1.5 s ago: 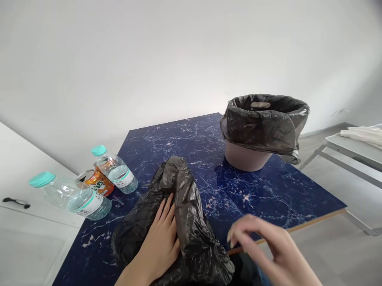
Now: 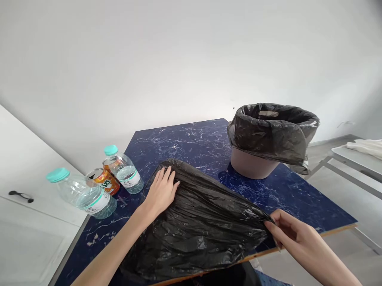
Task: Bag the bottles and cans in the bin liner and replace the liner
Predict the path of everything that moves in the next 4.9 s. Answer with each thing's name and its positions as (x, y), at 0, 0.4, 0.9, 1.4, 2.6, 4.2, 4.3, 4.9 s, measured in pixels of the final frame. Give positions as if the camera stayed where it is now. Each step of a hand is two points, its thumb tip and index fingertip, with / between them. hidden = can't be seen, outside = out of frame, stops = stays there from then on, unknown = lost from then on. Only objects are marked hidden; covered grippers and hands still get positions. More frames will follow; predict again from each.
spare black plastic bag: (194, 224) (195, 220) (205, 216) (203, 206) (205, 194) (212, 219) (214, 220) (244, 208)
left hand: (181, 181)/(176, 171) (209, 196)/(210, 179) outside/(205, 222) (150, 206)/(164, 191) (185, 178)/(186, 167) (158, 226)/(167, 227) (154, 227)/(168, 230) (234, 229)/(242, 201)
right hand: (264, 218)/(275, 235) (263, 213)/(278, 232) (253, 265)/(242, 218) (256, 229)/(252, 232) (234, 213)/(228, 191) (188, 253)/(184, 253) (189, 257)/(193, 263) (263, 239)/(267, 211)

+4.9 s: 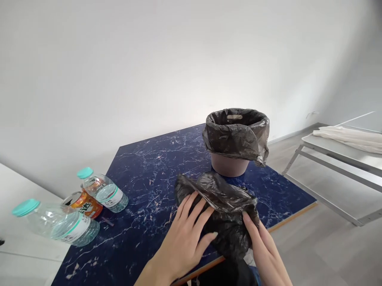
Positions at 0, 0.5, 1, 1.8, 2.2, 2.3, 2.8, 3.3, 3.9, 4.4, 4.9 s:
spare black plastic bag: (222, 211) (236, 212) (226, 202) (190, 157) (197, 150) (197, 150) (203, 145) (174, 150) stops
mauve waste bin: (232, 153) (232, 153) (232, 153) (232, 153) (232, 153) (232, 153) (232, 153) (232, 153) (202, 162) (171, 174) (172, 175)
black bin liner: (236, 135) (236, 135) (236, 135) (236, 135) (236, 135) (236, 135) (236, 135) (236, 135) (197, 146) (165, 160) (168, 159)
left hand: (211, 233)/(216, 205) (234, 219)/(237, 194) (205, 212)/(210, 191) (158, 187)/(163, 185) (162, 189)/(165, 188) (163, 190)/(166, 189) (164, 192)/(168, 192) (166, 194)/(170, 195) (160, 190)/(164, 191) (140, 185)/(147, 179) (142, 185)/(145, 176)
right hand: (242, 238)/(244, 210) (259, 217)/(267, 199) (216, 226)/(219, 198) (184, 164)/(190, 156) (191, 154)/(197, 147) (186, 156)/(192, 148) (189, 152)/(195, 148) (174, 152)/(176, 131) (192, 146)/(201, 148) (167, 134)/(162, 126) (177, 120)/(169, 121)

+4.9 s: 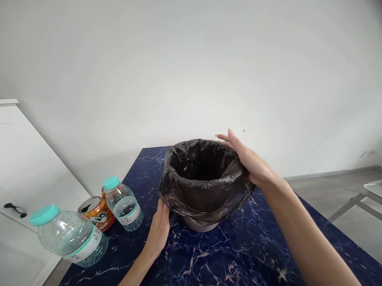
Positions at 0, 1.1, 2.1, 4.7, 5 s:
black bin liner: (204, 180) (205, 192) stops
clear bottle with teal cap: (124, 205) (124, 205) (124, 205) (113, 225) (148, 148)
left hand: (167, 202)/(170, 190) (175, 206)/(173, 199) (173, 222)/(175, 218) stops
right hand: (234, 138)/(215, 135) (247, 148)/(230, 140) outside (84, 243)/(74, 226) unknown

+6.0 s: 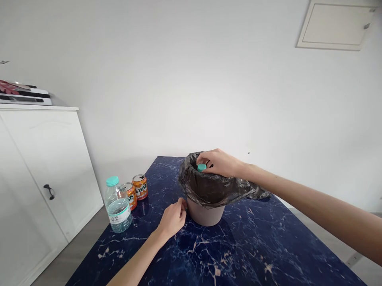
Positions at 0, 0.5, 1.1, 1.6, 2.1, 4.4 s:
clear bottle with teal cap: (119, 206) (119, 206) (114, 213) (190, 138) (211, 169) hidden
right hand: (202, 169)/(197, 166) (170, 173)/(163, 169) (96, 208)/(100, 197) (193, 130)/(188, 120) (206, 170)/(204, 169) (145, 193)/(147, 178)

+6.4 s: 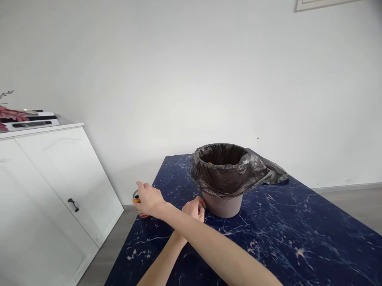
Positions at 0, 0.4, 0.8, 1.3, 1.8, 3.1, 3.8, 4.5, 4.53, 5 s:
black bin liner: (224, 171) (224, 171) (224, 171) (224, 171) (222, 172) (234, 165) (242, 169) (231, 176) (231, 176) (235, 174)
orange soda can: (141, 204) (177, 146) (227, 151) (220, 161) (220, 161) hidden hidden hidden hidden hidden
right hand: (132, 206)/(136, 185) (171, 153)/(169, 126) (220, 150)/(216, 135) (264, 145)/(260, 141) (238, 181)/(234, 177) (293, 127)/(266, 129) (328, 107)/(322, 114) (320, 178)/(281, 174) (315, 180)/(276, 176) (279, 140)/(259, 140)

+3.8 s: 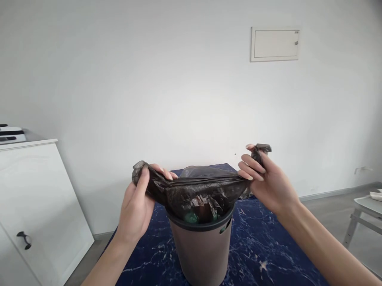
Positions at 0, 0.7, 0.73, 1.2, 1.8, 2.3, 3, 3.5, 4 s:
black bin liner: (201, 195) (203, 198) (203, 198) (203, 197) (198, 200) (212, 190) (206, 193) (203, 198) (207, 195)
left hand: (150, 165)/(162, 172) (140, 210)/(150, 194) (143, 211)/(154, 197) (169, 174)/(180, 170) (169, 160)/(175, 181) (210, 190)/(213, 200) (199, 193)/(190, 172) (192, 184)/(194, 190) (200, 189)/(199, 192)
right hand: (254, 147)/(252, 151) (269, 198)/(245, 194) (265, 199)/(242, 196) (232, 168)/(223, 165) (213, 154)/(208, 159) (162, 228)/(181, 212) unknown

